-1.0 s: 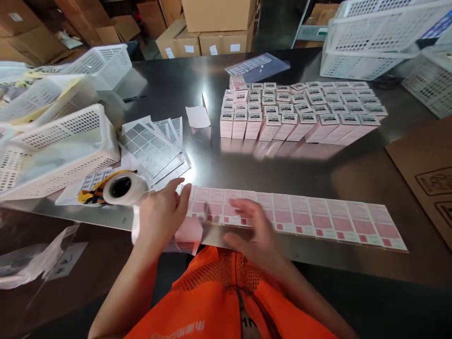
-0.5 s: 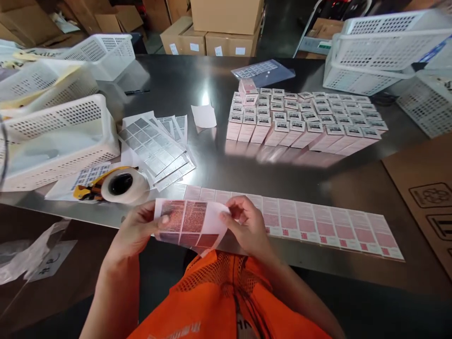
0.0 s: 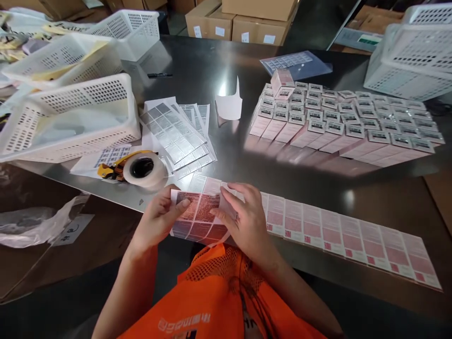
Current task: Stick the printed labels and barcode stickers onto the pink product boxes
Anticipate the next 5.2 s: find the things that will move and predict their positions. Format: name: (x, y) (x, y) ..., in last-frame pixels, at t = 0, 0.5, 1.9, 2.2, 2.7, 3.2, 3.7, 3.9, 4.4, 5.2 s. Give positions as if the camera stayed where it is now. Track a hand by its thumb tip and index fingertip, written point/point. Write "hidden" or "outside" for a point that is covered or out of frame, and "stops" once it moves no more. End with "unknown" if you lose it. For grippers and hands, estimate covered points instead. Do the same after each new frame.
white backing sheet of silver labels: (200, 217) (194, 233) (176, 251) (176, 244) (182, 236) (187, 234) (188, 235) (188, 236) (189, 233) (191, 231)
silver printed label: (207, 208) (204, 232) (213, 192) stops
left hand: (189, 199)/(181, 204) (183, 233)/(180, 242) (192, 197)/(196, 199) (199, 197)/(194, 210) (203, 194)/(196, 210) stops
right hand: (215, 208)/(217, 189) (209, 226)/(210, 221) (212, 187)/(224, 182) (212, 183)/(219, 183) (216, 177)/(219, 183) (216, 178)/(220, 182) (216, 177)/(220, 182) (216, 177)/(220, 183) (216, 179)/(220, 182) (217, 177)/(224, 170)

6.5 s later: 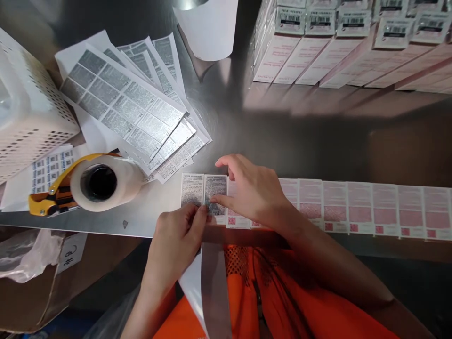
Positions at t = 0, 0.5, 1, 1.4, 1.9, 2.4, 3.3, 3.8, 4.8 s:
white backing sheet of silver labels: (206, 287) (208, 293) (202, 272) (203, 268) (225, 258) (223, 279) (230, 273) (228, 271) (244, 279)
silver printed label: (215, 196) (214, 210) (213, 198) (215, 195) (220, 195) stops
silver printed label: hidden hidden hidden hidden (195, 235) (212, 262) (223, 261) (220, 259) (236, 269)
pink product box: (215, 200) (213, 215) (212, 201) (214, 198) (222, 199) stops
left hand: (205, 207)/(200, 233) (196, 211)/(193, 237) (184, 216)/(173, 203) (184, 212)/(176, 201) (201, 235)/(195, 202) (209, 255)/(212, 237) (211, 245)/(211, 232) (206, 244)/(206, 225) unknown
right hand: (213, 195)/(219, 166) (213, 216)/(212, 186) (206, 231)/(205, 204) (210, 232)/(201, 229) (261, 227)/(260, 210) (241, 263)/(232, 249) (253, 244)/(252, 263) (251, 242)/(244, 248) (247, 235)/(248, 243)

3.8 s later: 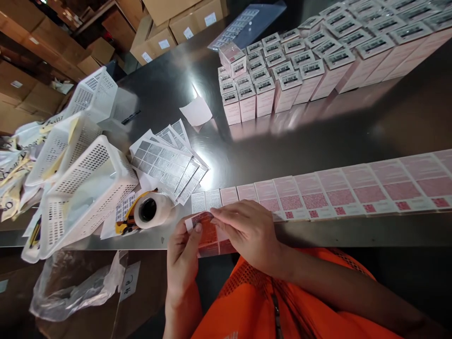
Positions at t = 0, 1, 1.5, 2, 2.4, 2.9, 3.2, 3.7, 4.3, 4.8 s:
white backing sheet of silver labels: (210, 236) (216, 235) (215, 236) (214, 234) (211, 231) (210, 234) (197, 228) (192, 248) (208, 266) (207, 266)
silver printed label: (205, 229) (210, 230) (210, 229) (208, 227) (205, 225) (206, 227) (200, 234) (241, 237) (232, 202) (227, 204)
right hand: (220, 215)/(210, 214) (218, 213)/(214, 212) (218, 211)/(217, 215) (221, 211)/(213, 213) (217, 217)/(213, 207) (215, 219)/(212, 218) (213, 229)/(210, 236) (259, 240)/(260, 240) (231, 202)/(241, 192) (228, 190)/(231, 190)

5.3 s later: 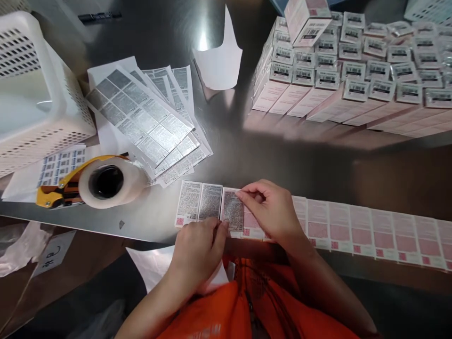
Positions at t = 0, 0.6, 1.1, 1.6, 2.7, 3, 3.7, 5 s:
white backing sheet of silver labels: (169, 270) (177, 267) (177, 267) (178, 267) (186, 270) (191, 270) (196, 274) (201, 289)
left hand: (223, 221)/(219, 238) (222, 216)/(220, 234) (223, 216)/(221, 234) (223, 216)/(222, 234) (225, 215)/(222, 235) (225, 215)/(222, 236) (224, 216)/(220, 236) (218, 214)/(208, 238)
right hand: (239, 191)/(240, 195) (238, 188)/(239, 192) (238, 188)/(240, 192) (238, 188)/(240, 193) (250, 201)/(238, 189) (249, 206)/(235, 196) (245, 220)/(235, 221) (233, 243)/(231, 225)

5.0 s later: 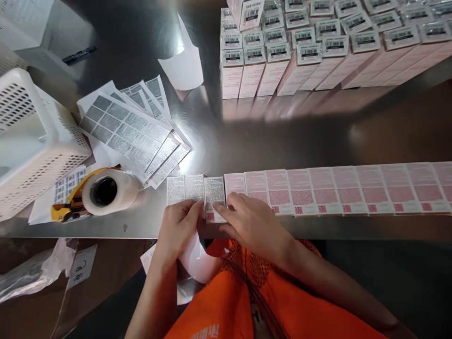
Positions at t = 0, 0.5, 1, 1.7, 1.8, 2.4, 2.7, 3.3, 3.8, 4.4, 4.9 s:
white backing sheet of silver labels: (191, 266) (193, 269) (205, 217) (196, 232) (197, 240) (199, 249) (199, 242) (199, 238) (175, 239) (194, 303) (210, 304)
silver printed label: hidden hidden hidden (220, 218) (221, 220) (225, 226) (223, 217) (223, 208) (213, 294) (246, 194) (243, 196)
left hand: (202, 199)/(196, 222) (191, 197)/(191, 222) (181, 223)/(178, 199) (157, 227)/(147, 210) (156, 228)/(149, 221) (158, 213)/(152, 214) (158, 212)/(151, 210) (158, 208)/(152, 208) (139, 196)/(130, 192) (215, 206)/(216, 207) (238, 207)/(230, 223)
right hand: (221, 223)/(217, 208) (217, 231)/(213, 227) (226, 202)/(226, 184) (222, 217)/(218, 205) (222, 218)/(222, 211) (229, 218)/(230, 221) (232, 208)/(231, 195) (243, 201)/(233, 200) (240, 301)/(236, 313) (251, 201)/(255, 177) (249, 183)/(252, 177)

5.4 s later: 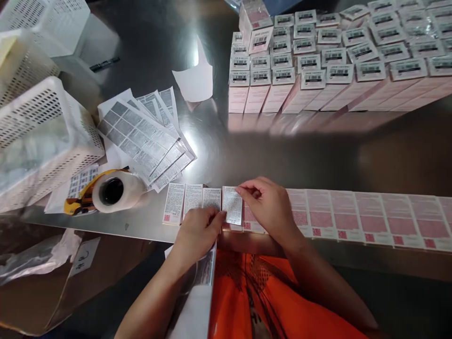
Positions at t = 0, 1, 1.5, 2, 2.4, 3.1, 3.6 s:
white backing sheet of silver labels: (194, 294) (197, 283) (198, 285) (197, 287) (196, 286) (195, 294) (191, 301)
left hand: (224, 210)/(220, 231) (224, 210)/(222, 230) (224, 210)/(224, 229) (226, 209)/(224, 228) (225, 208)/(221, 231) (224, 209)/(219, 231) (215, 211)/(210, 234)
right hand: (238, 187)/(239, 191) (236, 186)/(238, 189) (236, 186)/(238, 189) (253, 194)/(234, 182) (242, 210)/(233, 206) (245, 217)/(233, 214) (246, 218)/(232, 215)

